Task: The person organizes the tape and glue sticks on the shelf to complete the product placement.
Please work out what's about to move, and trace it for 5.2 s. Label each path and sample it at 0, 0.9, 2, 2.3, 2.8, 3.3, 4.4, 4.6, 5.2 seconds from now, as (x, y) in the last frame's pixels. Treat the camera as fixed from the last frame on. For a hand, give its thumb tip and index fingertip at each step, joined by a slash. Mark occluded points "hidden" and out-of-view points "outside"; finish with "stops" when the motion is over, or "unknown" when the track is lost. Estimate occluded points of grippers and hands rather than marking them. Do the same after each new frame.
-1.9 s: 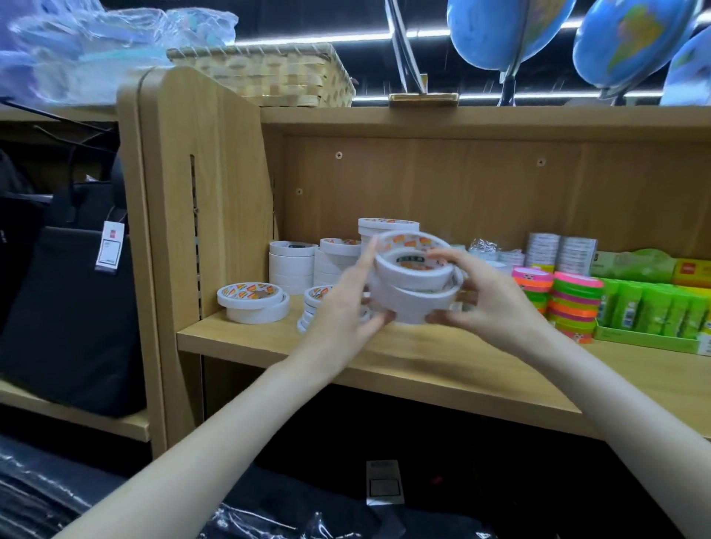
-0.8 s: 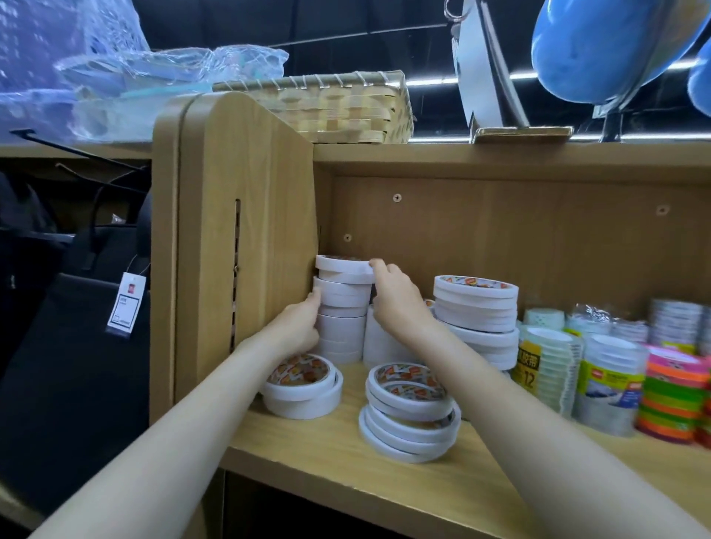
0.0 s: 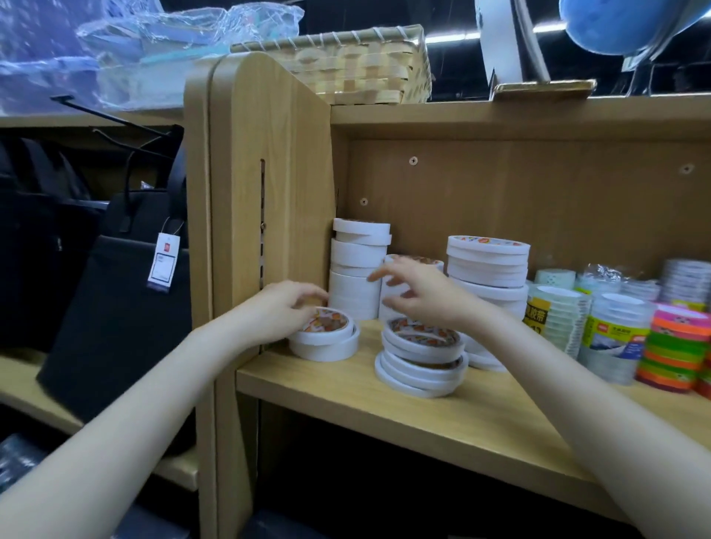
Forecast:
wide white tape roll: (324, 347) (325, 347) (346, 349) (354, 345) (341, 333) (343, 332) (335, 334) stops
thin white tape roll: (324, 327) (336, 307) (339, 326) (351, 324) (337, 313) stops
short stack of thin white tape rolls: (422, 358) (422, 358) (422, 358) (424, 360) (423, 356) (338, 294) stops
left hand: (315, 304)/(336, 294) (308, 351)/(315, 324) (339, 337)/(323, 294) (360, 348)/(335, 296) (340, 332)/(312, 289) (328, 322)/(306, 278) (339, 260)/(349, 253) (342, 260)/(344, 235) (328, 264)/(337, 223)
right hand: (386, 297)/(367, 277) (359, 311)/(351, 306) (367, 323)/(354, 307) (437, 369)/(426, 344) (443, 392)/(441, 378) (359, 312)/(347, 297) (386, 246)/(382, 234) (383, 248)/(381, 224) (371, 245)/(371, 218)

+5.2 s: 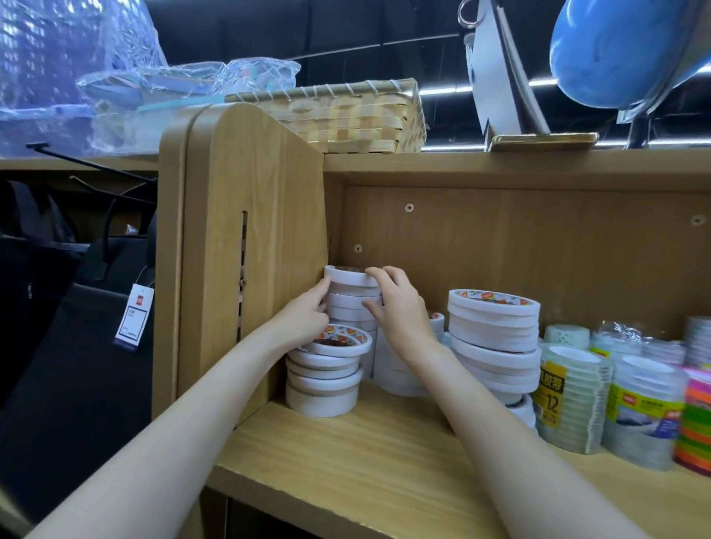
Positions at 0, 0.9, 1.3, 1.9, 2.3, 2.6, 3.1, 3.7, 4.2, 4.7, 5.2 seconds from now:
short stack of thin white tape rolls: (330, 352) (330, 352) (330, 352) (335, 353) (344, 357) (342, 353) (327, 351) stops
left hand: (317, 318)/(329, 272) (325, 313)/(341, 307) (328, 308)/(340, 274) (348, 318)/(350, 294) (358, 319)/(356, 309) (331, 304)/(337, 308) (301, 347)/(288, 320) (319, 375)/(292, 334) (319, 364)/(292, 337) (308, 365)/(291, 350) (308, 396)/(292, 379)
right hand: (365, 297)/(365, 268) (356, 311)/(375, 264) (375, 285)/(384, 271) (409, 338)/(398, 309) (418, 335)/(395, 310) (420, 340)/(396, 301) (354, 345)/(359, 328) (333, 385)/(349, 332) (337, 367)/(362, 326) (336, 367)/(358, 340) (329, 397)/(352, 355)

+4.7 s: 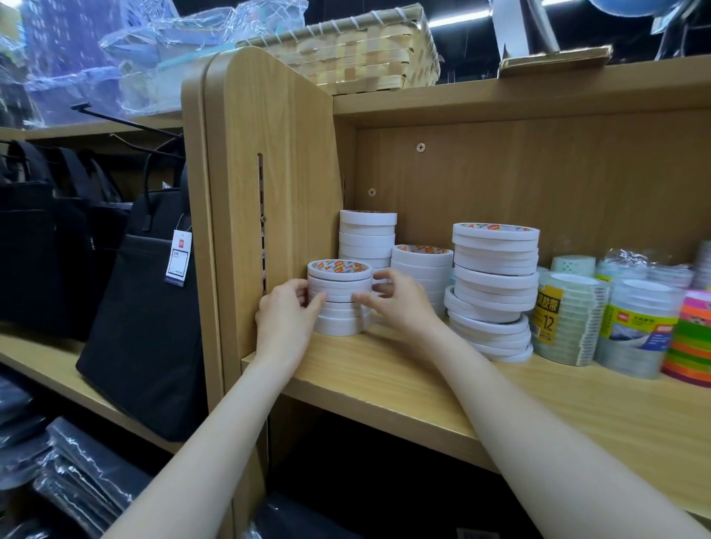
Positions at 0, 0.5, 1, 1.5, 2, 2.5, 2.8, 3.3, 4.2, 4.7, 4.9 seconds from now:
wide white tape roll: (339, 326) (338, 326) (341, 325) (340, 326) (340, 326) (337, 325) (337, 326) (324, 322) (350, 320) (360, 320) (360, 320)
thin white tape roll: (339, 312) (339, 313) (340, 313) (340, 312) (340, 313) (337, 313) (339, 313) (324, 307) (342, 304) stops
small bunch of white tape rolls: (495, 247) (495, 247) (495, 247) (495, 247) (495, 247) (495, 247) (495, 247) (491, 246) (338, 256) stops
left hand: (325, 292)/(310, 282) (327, 320)/(312, 307) (323, 307)/(308, 288) (328, 299)/(313, 293) (331, 301)/(313, 261) (319, 297)/(312, 259) (310, 302)/(304, 257) (385, 291)/(384, 255) (335, 307)/(310, 266) (348, 306)/(311, 253) (350, 307)/(311, 258)
right hand: (350, 295)/(370, 274) (344, 321)/(365, 287) (346, 300)/(363, 291) (345, 296)/(370, 269) (349, 280)/(350, 262) (340, 305)/(353, 256) (343, 325)/(360, 254) (507, 259)/(503, 221) (353, 260)/(349, 238) (353, 259)/(372, 246) (354, 249)/(370, 243)

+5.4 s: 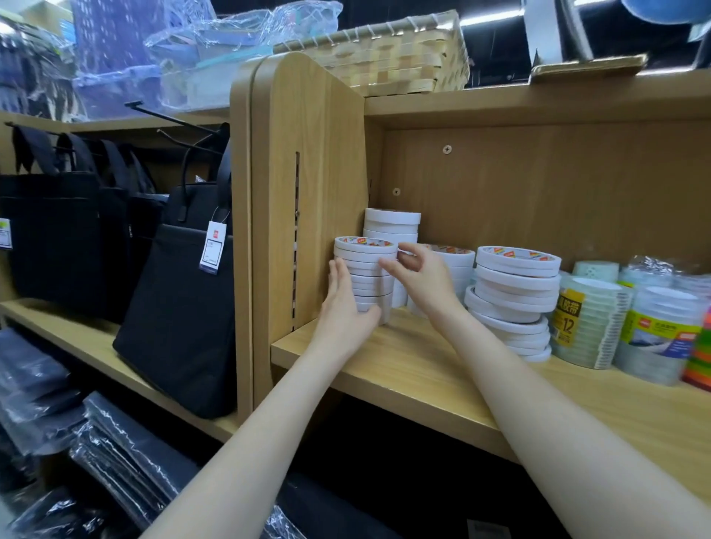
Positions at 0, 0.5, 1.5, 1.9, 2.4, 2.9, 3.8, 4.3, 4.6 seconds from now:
wide white tape roll: (382, 315) (382, 315) (373, 317) (366, 311) stops
small bunch of white tape rolls: (366, 256) (365, 256) (366, 256) (379, 251) stops
tall stack of white tape rolls: (514, 301) (514, 301) (514, 301) (514, 301) (444, 296) (431, 295) stops
white tape roll: hidden hidden hidden hidden hidden (395, 213) (453, 240) stops
left hand: (375, 301)/(336, 252) (374, 298)/(331, 258) (355, 302)/(340, 275) (470, 324)/(448, 289) (433, 331)/(416, 302) (380, 275)/(381, 252) (377, 244)/(378, 249) (384, 229)/(384, 233) (384, 229)/(386, 227)
right hand: (378, 258)/(395, 245) (371, 257)/(402, 248) (382, 307)/(404, 284) (550, 344)/(558, 317) (482, 347)/(472, 326) (489, 248)/(480, 230) (474, 242)/(464, 240) (457, 211)/(426, 211) (442, 216)/(414, 216)

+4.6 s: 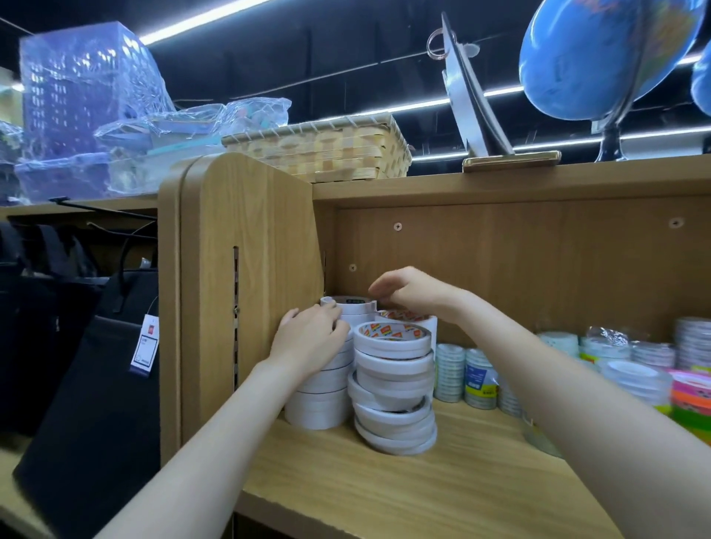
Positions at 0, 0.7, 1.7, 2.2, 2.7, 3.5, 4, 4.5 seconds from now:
wide white tape roll: (318, 415) (318, 415) (318, 415) (318, 415) (318, 415) (298, 426) (312, 426) (316, 426)
thin white tape roll: (319, 397) (319, 397) (319, 397) (319, 397) (319, 397) (298, 406) (311, 405) (313, 405)
short stack of thin white tape rolls: (325, 379) (325, 379) (325, 379) (325, 379) (325, 379) (300, 385) (312, 383) (314, 382)
small bunch of white tape rolls: (343, 349) (343, 349) (343, 349) (343, 349) (343, 349) (313, 351) stops
left hand: (338, 314)/(342, 308) (391, 417)/(364, 375) (418, 446)/(369, 382) (412, 442)/(377, 384) (313, 415)/(314, 390) (288, 426)/(281, 375) (303, 415)/(290, 356) (307, 407)/(288, 346)
right hand: (399, 295)/(370, 295) (405, 398)/(403, 326) (421, 451)/(412, 390) (419, 442)/(410, 396) (441, 376)/(450, 337) (331, 409)/(316, 392) (332, 428)/(340, 360) (337, 424)/(342, 353)

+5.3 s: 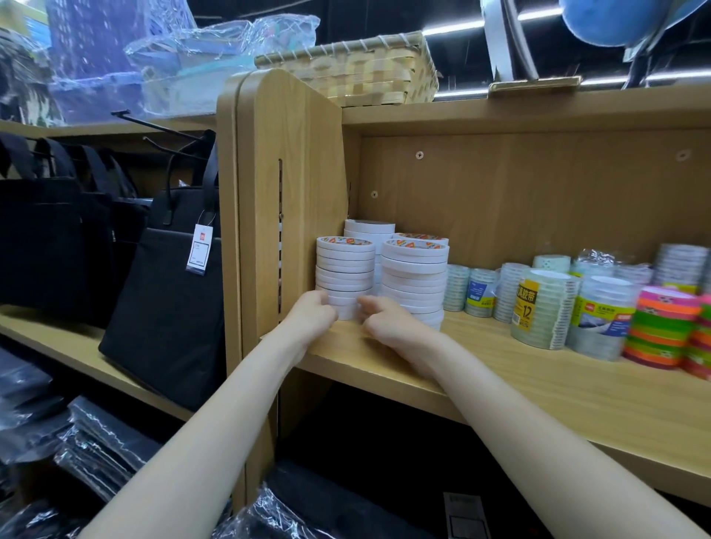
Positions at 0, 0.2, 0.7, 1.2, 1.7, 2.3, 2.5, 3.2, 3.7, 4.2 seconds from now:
wide white tape roll: (345, 310) (347, 310) (348, 310) (348, 311) (327, 302) stops
left hand: (330, 317)/(330, 295) (331, 310)/(338, 286) (334, 310)/(329, 267) (336, 317)/(331, 276) (379, 316)/(387, 301) (378, 319)/(377, 302) (380, 322)/(374, 300) (389, 320)/(380, 305) (383, 306)/(377, 285) (380, 298)/(375, 283)
right hand: (371, 332)/(354, 311) (380, 336)/(362, 301) (367, 320)/(365, 275) (371, 324)/(354, 291) (455, 322)/(449, 298) (423, 322)/(436, 292) (414, 324)/(433, 290) (409, 318)/(426, 290) (409, 301)/(423, 272) (411, 313)/(423, 279)

